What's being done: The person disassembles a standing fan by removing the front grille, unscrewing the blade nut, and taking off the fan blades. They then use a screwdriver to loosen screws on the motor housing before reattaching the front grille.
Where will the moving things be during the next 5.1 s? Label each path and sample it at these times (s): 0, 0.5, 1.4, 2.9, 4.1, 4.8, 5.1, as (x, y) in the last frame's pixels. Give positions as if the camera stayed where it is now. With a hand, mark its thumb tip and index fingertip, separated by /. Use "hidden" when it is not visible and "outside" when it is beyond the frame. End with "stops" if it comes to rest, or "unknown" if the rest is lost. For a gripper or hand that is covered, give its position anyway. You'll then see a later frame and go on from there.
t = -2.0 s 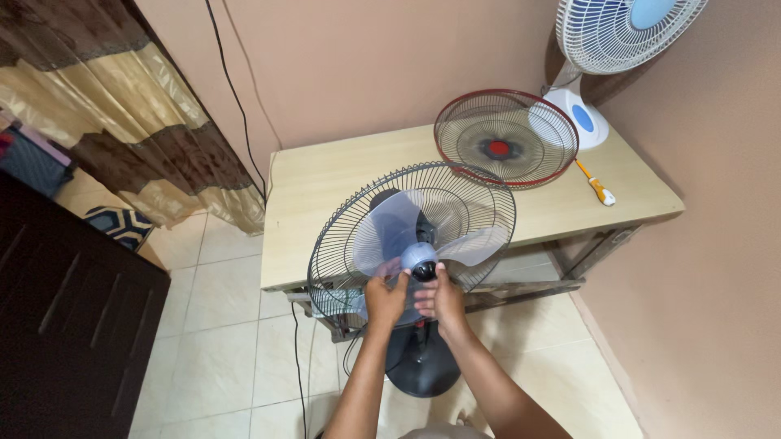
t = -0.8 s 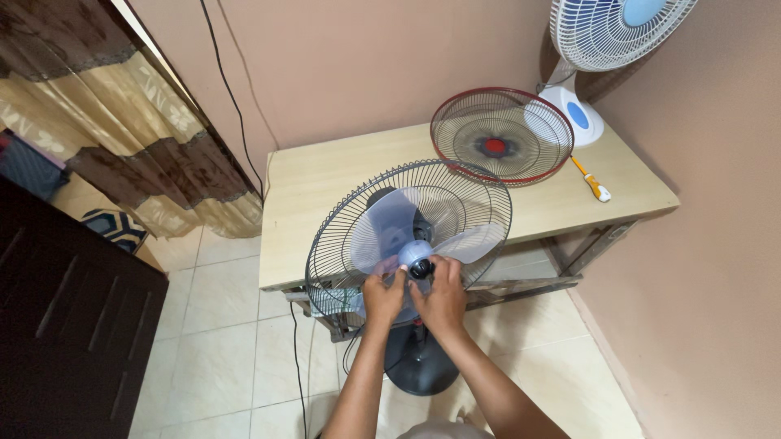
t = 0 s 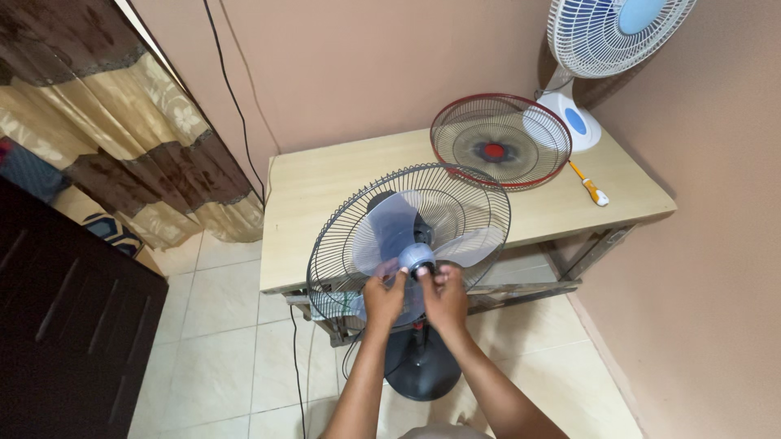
black round blade cap: (423, 271) (423, 271) (421, 273) (423, 271) (425, 276) (504, 258) (542, 223)
left hand: (404, 269)/(396, 260) (404, 268)/(398, 260) (403, 266)/(397, 260) (391, 262)/(398, 263) (403, 267)/(398, 261) (419, 270)/(397, 256) (423, 271)/(401, 256)
right hand: (424, 271)/(434, 274) (423, 266)/(429, 271) (429, 262)/(422, 276) (444, 264)/(412, 283) (442, 266)/(419, 284) (512, 263)/(512, 254) (549, 224)/(551, 219)

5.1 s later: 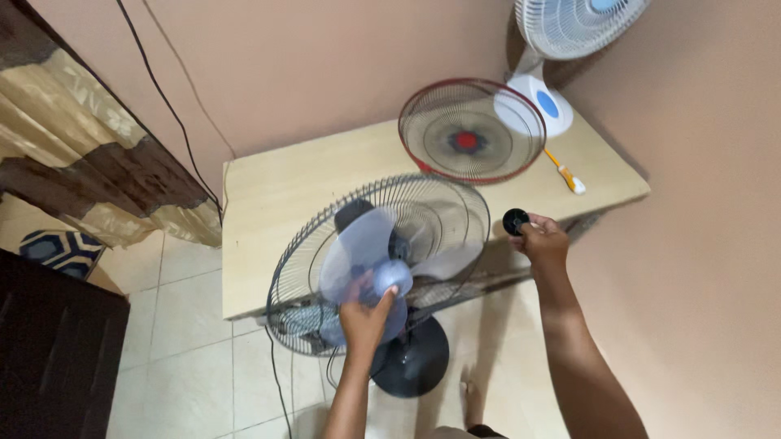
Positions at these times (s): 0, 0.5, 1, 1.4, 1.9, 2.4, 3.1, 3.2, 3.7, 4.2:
black round blade cap: (516, 222) (485, 160) (468, 144) (469, 137) (469, 137) (469, 137) (469, 137) (469, 137) hidden hidden
translucent blue fan blades: (390, 278) (382, 296) (373, 318) (371, 311) (386, 284) (392, 271) (413, 316) (433, 318) (545, 166) (473, 126)
left hand: (394, 287)/(371, 271) (390, 297)/(366, 283) (389, 329)/(365, 316) (387, 330)/(362, 313) (399, 293)/(371, 274) (400, 284)/(376, 265) (418, 329)/(395, 307) (444, 334)/(414, 299) (396, 316)/(356, 291) (397, 288)/(363, 280)
right hand: (523, 221)/(525, 215) (489, 161)/(490, 163) (469, 146)/(470, 147) (476, 138)/(473, 139) (493, 257)/(485, 240) (421, 281)/(419, 252) (485, 301)/(485, 292) (520, 304)/(516, 300) (593, 217)/(590, 214) (510, 138)/(512, 139)

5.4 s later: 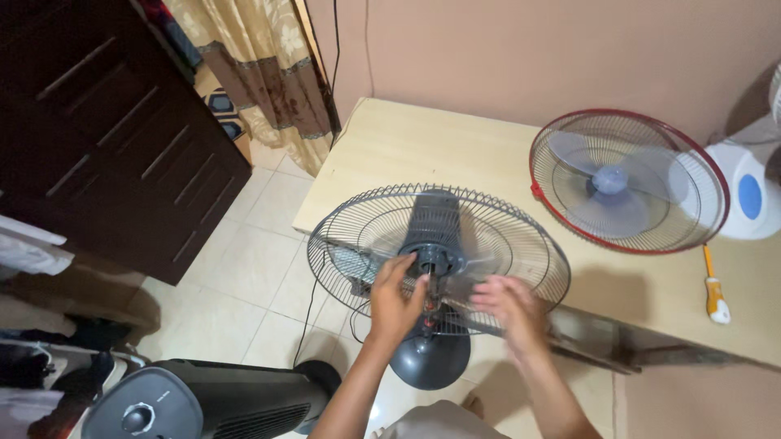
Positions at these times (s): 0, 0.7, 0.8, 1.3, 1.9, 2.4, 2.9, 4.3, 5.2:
left hand: (422, 278)/(412, 257) (428, 273)/(409, 261) (428, 273)/(410, 260) (418, 258)/(417, 264) (419, 264)/(450, 267) (400, 265)/(404, 253) (416, 288)/(419, 268) (411, 284)/(412, 258) (408, 290)/(411, 276)
right hand: (505, 283)/(493, 278) (438, 253)/(425, 264) (435, 250)/(426, 264) (421, 247)/(431, 266) (407, 272)/(435, 269) (456, 253)/(444, 266) (479, 251)/(458, 255) (468, 255)/(449, 261) (467, 259)/(459, 255)

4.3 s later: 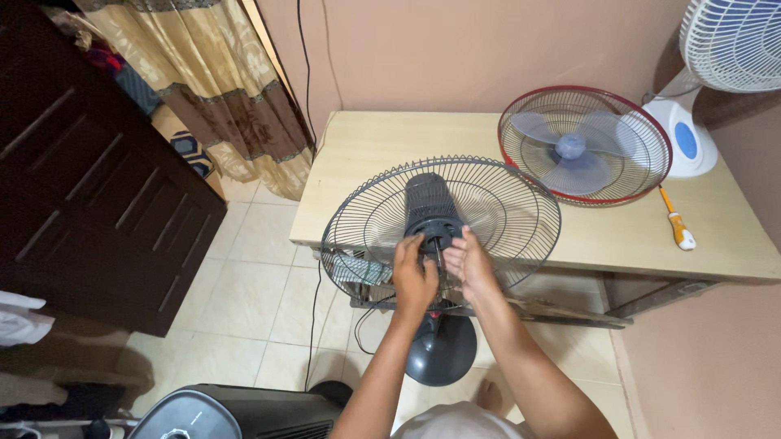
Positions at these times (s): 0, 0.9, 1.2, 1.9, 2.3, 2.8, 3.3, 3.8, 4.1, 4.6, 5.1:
left hand: (426, 261)/(422, 237) (423, 270)/(422, 257) (420, 256)/(418, 232) (431, 255)/(427, 221) (437, 252)/(417, 232) (437, 266)/(419, 248) (438, 262)/(417, 234) (445, 252)/(425, 231) (442, 244)/(432, 258) (464, 272)/(451, 285) (445, 234)/(416, 243)
right hand: (468, 228)/(450, 240) (469, 231)/(459, 231) (458, 235)/(450, 245) (461, 229)/(458, 226) (456, 233)/(446, 245) (462, 235)/(460, 235) (461, 230)/(452, 235) (490, 236)/(494, 228) (554, 213)/(582, 201) (536, 227)/(547, 210) (538, 228)/(548, 207)

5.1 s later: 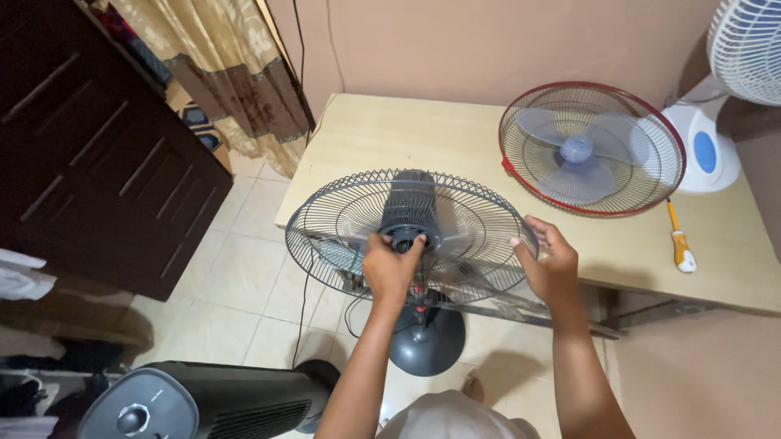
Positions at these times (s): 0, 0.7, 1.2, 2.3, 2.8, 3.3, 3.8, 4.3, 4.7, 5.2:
dark gray grille lock nut: (405, 240) (403, 244) (405, 248) (406, 244) (411, 245) (410, 244) (408, 244) (416, 244) (440, 334) (579, 295)
black wire rear fan grille: (410, 237) (410, 237) (410, 240) (413, 238) (413, 238) (413, 238) (413, 238) (412, 239) (409, 241) (391, 246)
left hand: (419, 238)/(389, 244) (418, 243)/(387, 246) (396, 236)/(396, 247) (397, 261)/(390, 243) (399, 263)/(395, 232) (392, 264)/(390, 248) (398, 259)/(392, 228) (397, 257)/(395, 231) (406, 257)/(391, 231) (414, 257)/(382, 233)
right hand: (514, 241)/(527, 220) (515, 243)/(524, 226) (512, 248)/(526, 230) (429, 235)/(412, 249) (432, 242)/(436, 239) (423, 236)/(422, 245) (422, 236)/(427, 236) (421, 242)/(417, 244) (456, 324)/(447, 320) (598, 296)/(590, 292)

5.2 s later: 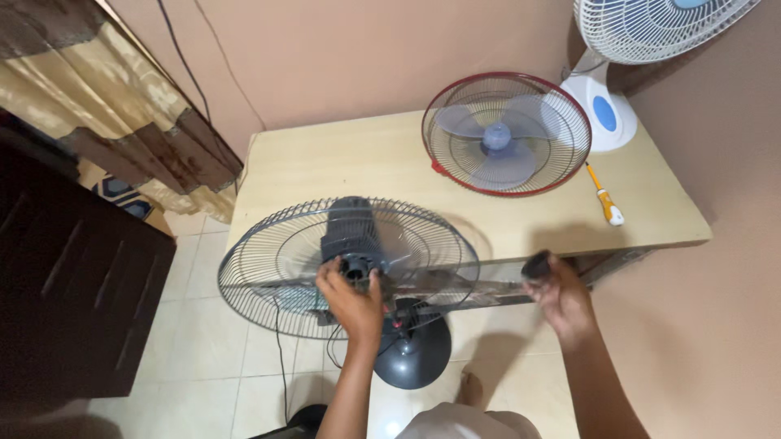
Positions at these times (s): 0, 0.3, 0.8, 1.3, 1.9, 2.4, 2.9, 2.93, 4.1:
dark gray grille lock nut: (537, 267) (537, 176) (500, 134) (501, 126) stops
black wire rear fan grille: (350, 267) (347, 273) (348, 287) (354, 272) (364, 260) (378, 277) (397, 357) (397, 357) (518, 139)
left hand: (374, 273)/(336, 258) (374, 272)/(338, 259) (377, 282)/(340, 274) (378, 272)/(344, 263) (383, 269)/(343, 253) (325, 335)/(266, 337) (286, 416)/(255, 409) (288, 419)/(262, 410) (430, 354)/(425, 333)
right hand: (553, 263)/(546, 261) (536, 176)/(545, 168) (493, 143)/(503, 124) (493, 140)/(499, 128) (457, 242)/(456, 217) (479, 242)/(475, 247) (521, 305)/(517, 302) (529, 307)/(522, 303) (554, 200)/(551, 193)

